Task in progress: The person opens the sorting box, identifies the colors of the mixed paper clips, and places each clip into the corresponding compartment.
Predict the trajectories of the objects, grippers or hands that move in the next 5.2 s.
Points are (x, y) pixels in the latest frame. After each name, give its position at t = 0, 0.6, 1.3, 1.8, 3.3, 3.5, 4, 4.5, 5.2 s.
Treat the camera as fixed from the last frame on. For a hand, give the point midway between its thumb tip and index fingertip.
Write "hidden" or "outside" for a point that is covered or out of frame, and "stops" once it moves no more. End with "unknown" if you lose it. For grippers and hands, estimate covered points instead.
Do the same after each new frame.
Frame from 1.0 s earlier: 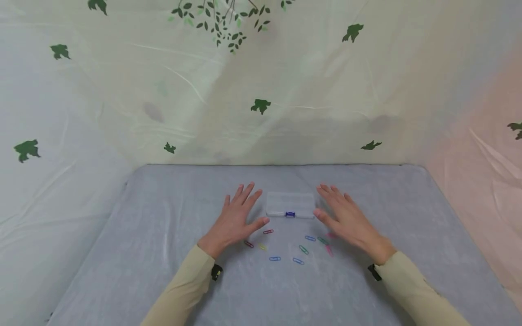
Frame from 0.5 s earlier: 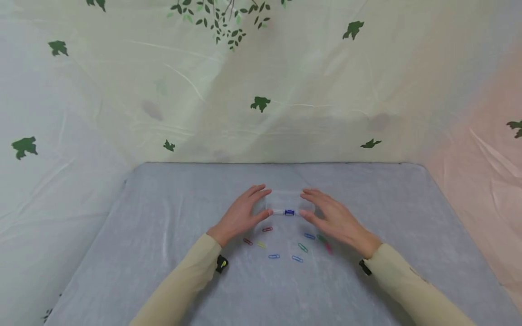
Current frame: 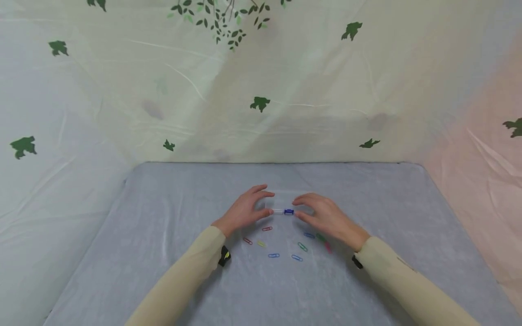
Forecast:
right hand: (295, 210) (293, 213) (293, 213) (293, 214) (299, 211) (303, 209) (306, 206) (309, 200) (313, 182)

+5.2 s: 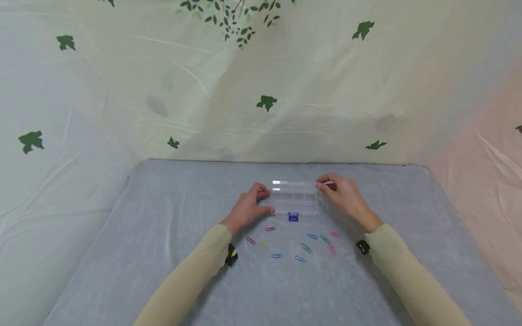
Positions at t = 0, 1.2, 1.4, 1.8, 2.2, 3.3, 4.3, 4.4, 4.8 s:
right hand: (319, 183) (316, 172) (315, 172) (322, 173) (327, 184) (336, 227) (335, 235) stops

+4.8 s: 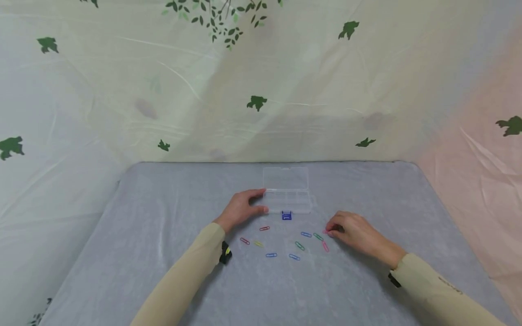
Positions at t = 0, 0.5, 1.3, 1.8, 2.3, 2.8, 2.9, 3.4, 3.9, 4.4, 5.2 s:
pink paper clip: (327, 231) (328, 231) (328, 219) (322, 209) (315, 199) (311, 192) (310, 191) (306, 192) (304, 196) (303, 202) (303, 202)
right hand: (329, 233) (329, 233) (328, 221) (323, 211) (317, 200) (313, 193) (312, 192) (308, 192) (306, 195) (307, 194) (319, 217)

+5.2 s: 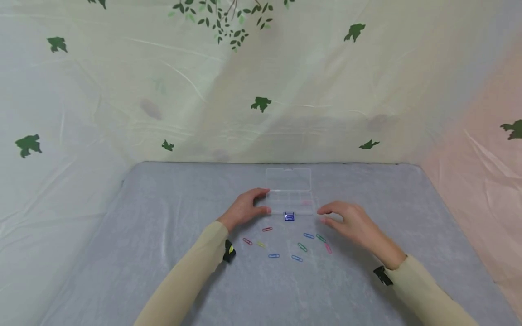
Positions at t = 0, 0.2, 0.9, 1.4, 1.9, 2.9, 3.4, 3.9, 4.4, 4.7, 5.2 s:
pink paper clip: (328, 248) (328, 248) (328, 248) (328, 248) (330, 249) (329, 251) (329, 248) (330, 239) (330, 219) (327, 210) (321, 199)
right hand: (322, 218) (325, 225) (329, 240) (325, 247) (328, 249) (329, 251) (330, 249) (331, 241) (331, 222) (328, 211) (322, 200)

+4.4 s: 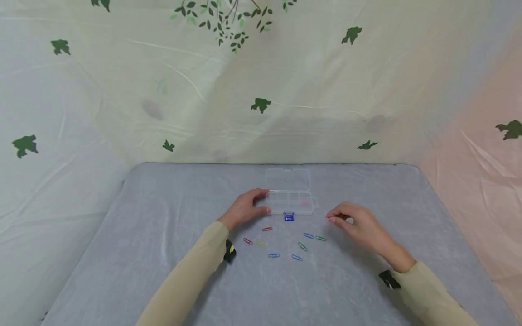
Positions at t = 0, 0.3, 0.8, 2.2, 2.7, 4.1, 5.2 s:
pink paper clip: (329, 218) (326, 209) (320, 199) (304, 190) (305, 193) (305, 198) (305, 198)
right hand: (330, 222) (327, 210) (321, 200) (306, 191) (306, 193) (317, 221) (319, 240)

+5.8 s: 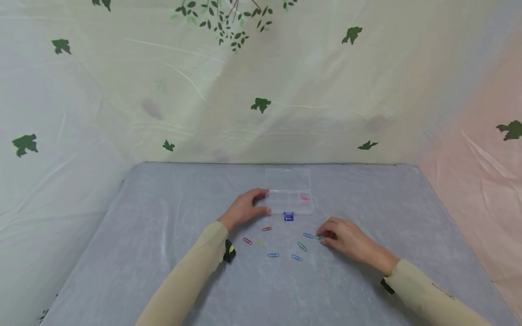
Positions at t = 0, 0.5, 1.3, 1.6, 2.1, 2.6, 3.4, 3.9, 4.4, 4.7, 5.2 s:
green paper clip: (321, 237) (320, 239) (321, 237) (323, 231) (321, 223) (318, 214) (303, 197) (300, 191) (298, 189) (297, 190) (296, 193)
right hand: (319, 239) (320, 240) (324, 238) (326, 234) (323, 226) (319, 217) (306, 199) (302, 193) (300, 191) stops

